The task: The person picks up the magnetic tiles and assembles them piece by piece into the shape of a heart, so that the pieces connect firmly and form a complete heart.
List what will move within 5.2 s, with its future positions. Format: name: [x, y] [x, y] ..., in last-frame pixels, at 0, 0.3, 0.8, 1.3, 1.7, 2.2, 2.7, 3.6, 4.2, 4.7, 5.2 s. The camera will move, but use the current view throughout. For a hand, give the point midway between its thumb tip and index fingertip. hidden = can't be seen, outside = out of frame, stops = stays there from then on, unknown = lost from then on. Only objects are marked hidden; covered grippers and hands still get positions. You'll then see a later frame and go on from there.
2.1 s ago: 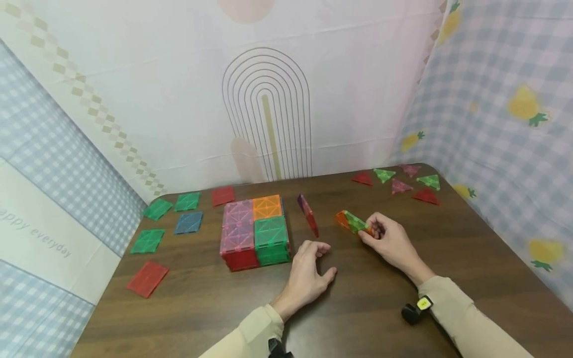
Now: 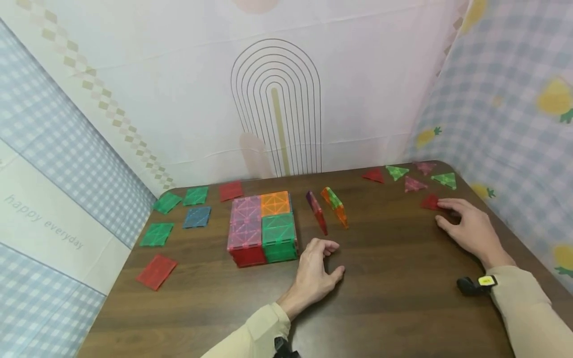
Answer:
red triangle tile: [432, 203] [407, 227] [364, 254] [360, 260] [360, 260] [359, 260] [355, 268] [358, 273] [346, 261] stops
pink triangle tile: [413, 185] [413, 185] [413, 185] [413, 185] [413, 185] [413, 185] [411, 185] [409, 200] [405, 218] [390, 236] [363, 255]
left hand: [342, 257] [343, 258] [346, 259] [348, 259] [351, 261] [354, 267] [352, 269] [357, 268] [348, 261] stops
right hand: [437, 210] [414, 231] [375, 259] [382, 240] [412, 201] [424, 186] [415, 193] [409, 201] [406, 218] [394, 236] [368, 254]

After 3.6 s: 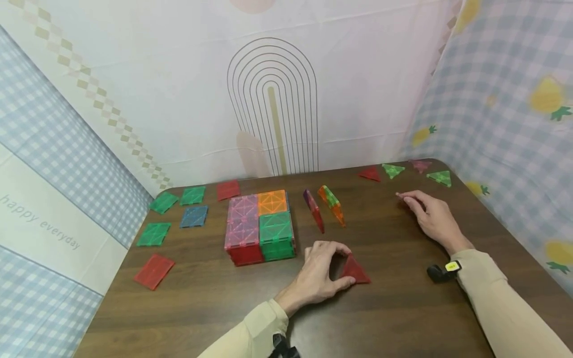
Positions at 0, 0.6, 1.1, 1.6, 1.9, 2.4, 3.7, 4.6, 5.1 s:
red triangle tile: [355, 271] [343, 259] stops
pink triangle tile: [405, 198] [400, 216] [386, 233] [359, 252] stops
light green triangle tile: [441, 177] [441, 177] [441, 177] [441, 177] [441, 177] [441, 177] [428, 183] [412, 204] [410, 227]
left hand: [354, 265] [345, 259] stops
right hand: [405, 199] [402, 215] [390, 234] [365, 252] [362, 250] [394, 212] [430, 190] [412, 201] [406, 227]

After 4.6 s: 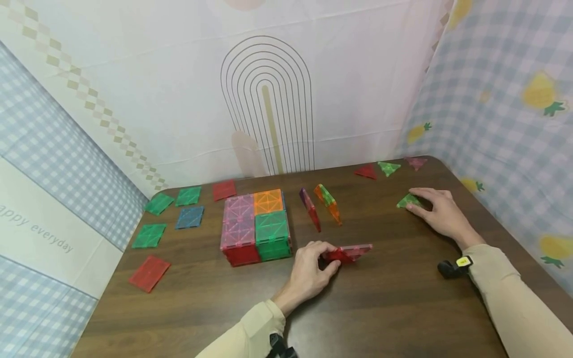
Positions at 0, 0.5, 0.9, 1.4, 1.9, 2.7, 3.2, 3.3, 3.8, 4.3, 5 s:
red triangle tile: [338, 256] [339, 255] [339, 255] [341, 256] [370, 232] [348, 194] [339, 188] stops
pink triangle tile: [356, 251] [357, 250] [356, 250] [359, 252] [388, 228] [357, 198] [346, 190] stops
light green triangle tile: [408, 202] [406, 224] [378, 252] [376, 253] [404, 232] [366, 207] [353, 199] [352, 201] stops
red triangle tile: [366, 172] [366, 172] [366, 172] [366, 172] [366, 172] [366, 172] [366, 172] [366, 172] [366, 172] [366, 172] [379, 193]
right hand: [408, 199] [402, 225] [379, 253] [374, 256] [401, 234] [365, 211] [352, 204] [351, 203] [369, 180] [374, 180] [388, 199]

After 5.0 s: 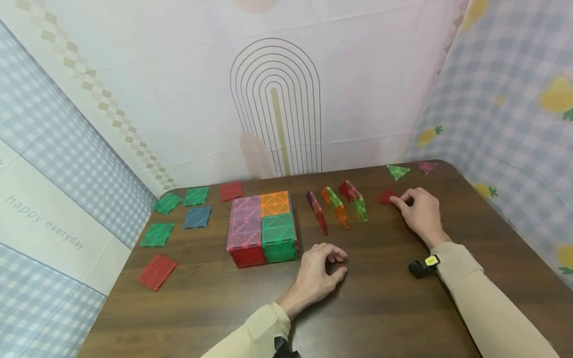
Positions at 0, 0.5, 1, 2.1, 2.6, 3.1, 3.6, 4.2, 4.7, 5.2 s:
red triangle tile: [388, 197] [396, 232] [361, 263] [364, 267] [354, 257] stops
light green triangle tile: [397, 172] [397, 172] [397, 172] [397, 172] [398, 173] [400, 198] [407, 221] [378, 252] [370, 253] [370, 252]
left hand: [348, 263] [348, 263] [353, 263] [360, 262] [351, 257] stops
right hand: [397, 202] [398, 227] [367, 261] [402, 184] [397, 183] [401, 196] [403, 222] [377, 252] [366, 255] [412, 198]

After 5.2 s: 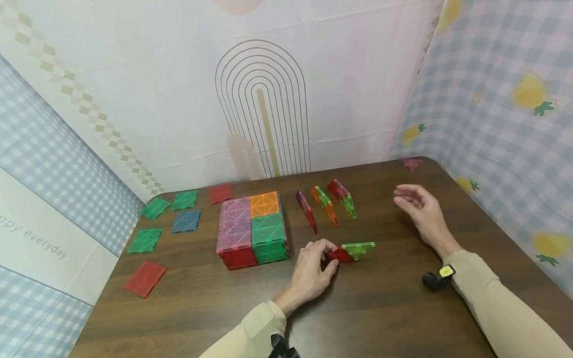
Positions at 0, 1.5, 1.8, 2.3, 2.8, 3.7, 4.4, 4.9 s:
red triangle tile: [340, 256] [341, 255] [342, 255] [342, 255] [341, 255] [348, 262] [349, 266] [350, 271]
light green triangle tile: [358, 249] [358, 250] [358, 250] [358, 250] [358, 250] [366, 256] [367, 257] [369, 260]
pink triangle tile: [411, 164] [403, 190] [397, 206] [401, 227] [378, 251] [384, 254] [386, 253] [389, 255]
left hand: [340, 256] [339, 258] [339, 258] [340, 257] [339, 257] [337, 237] [182, 220] [142, 265]
right hand: [398, 194] [404, 194] [398, 206] [395, 222] [377, 255] [376, 258] stops

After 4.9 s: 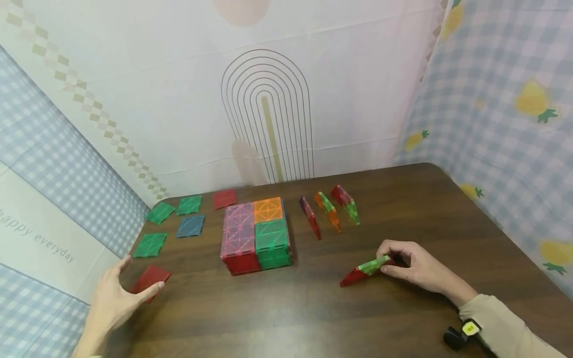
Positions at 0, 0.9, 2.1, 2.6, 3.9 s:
pink triangle tile: [392, 262] [395, 267] [394, 268] [394, 273] [389, 275]
red square tile: [151, 280] [146, 269] [340, 263] stops
left hand: [147, 269] [155, 262] [345, 262] stops
right hand: [382, 267] [384, 275] [384, 274] [384, 270] [359, 205]

